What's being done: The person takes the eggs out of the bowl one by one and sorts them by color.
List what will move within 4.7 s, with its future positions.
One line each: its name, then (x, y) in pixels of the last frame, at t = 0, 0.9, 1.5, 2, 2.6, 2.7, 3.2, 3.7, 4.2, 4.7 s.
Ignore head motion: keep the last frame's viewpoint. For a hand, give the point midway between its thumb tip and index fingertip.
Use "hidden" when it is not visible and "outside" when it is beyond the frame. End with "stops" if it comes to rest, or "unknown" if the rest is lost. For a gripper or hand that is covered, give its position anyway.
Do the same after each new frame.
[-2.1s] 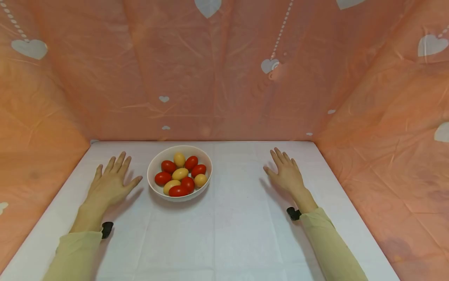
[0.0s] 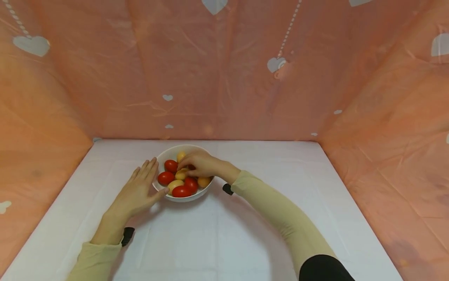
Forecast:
yellow egg: (182, 174) (181, 176) (183, 173) (191, 163) (221, 154) (225, 154) (227, 168) (227, 173) stops
right hand: (178, 173) (176, 177) (179, 174) (187, 164) (216, 152) (220, 152) (223, 166) (222, 170) (222, 170) (221, 164)

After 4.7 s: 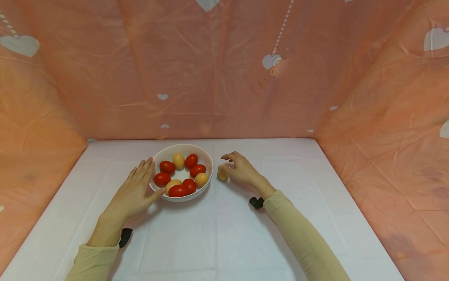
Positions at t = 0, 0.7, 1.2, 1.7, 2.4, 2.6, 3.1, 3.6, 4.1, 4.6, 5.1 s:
yellow egg: (178, 161) (178, 161) (178, 161) (178, 160) (178, 161) (177, 162) (178, 161) (178, 161) (181, 159) (191, 152) (215, 151)
right hand: (218, 163) (192, 155) (179, 160) (174, 161) (173, 163) (173, 162) (173, 162) (174, 162) (176, 160) (188, 153) (211, 151)

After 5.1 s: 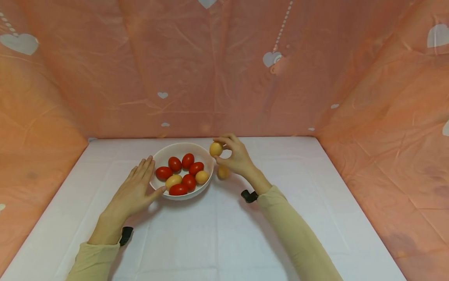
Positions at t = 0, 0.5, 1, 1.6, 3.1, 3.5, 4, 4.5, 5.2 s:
yellow egg: (215, 149) (234, 157) (237, 170) (235, 170) hidden (235, 169) stops
right hand: (212, 149) (230, 157) (233, 170) (232, 166) (186, 164) (172, 175) (165, 181) (165, 185) (168, 186)

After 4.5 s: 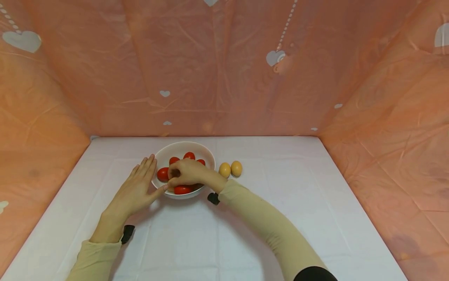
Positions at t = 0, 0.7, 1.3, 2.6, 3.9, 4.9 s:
yellow egg: (172, 186) (175, 183) (175, 180) (205, 162) (249, 169) (248, 169)
right hand: (166, 184) (169, 185) (169, 182) (200, 162) (246, 168) (243, 169)

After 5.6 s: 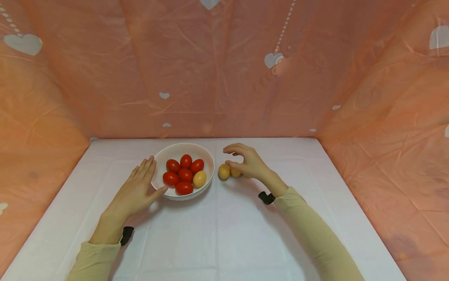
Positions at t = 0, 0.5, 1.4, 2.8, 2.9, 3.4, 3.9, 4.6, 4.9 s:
yellow egg: (200, 179) (200, 179) (198, 180) (195, 176) (195, 175) (202, 166) (222, 160) (250, 162) (258, 164)
right hand: (222, 158) (200, 167) (192, 181) (190, 179) (190, 176) (199, 167) (219, 163) (246, 164) (254, 166)

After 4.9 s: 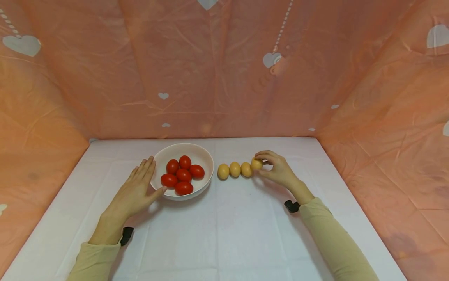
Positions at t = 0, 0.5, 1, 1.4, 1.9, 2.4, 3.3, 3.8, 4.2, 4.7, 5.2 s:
right hand: (253, 165) (255, 170) (254, 172) (254, 172) (250, 163) (224, 157) (192, 169) (192, 173) (192, 174) (192, 174) (191, 170)

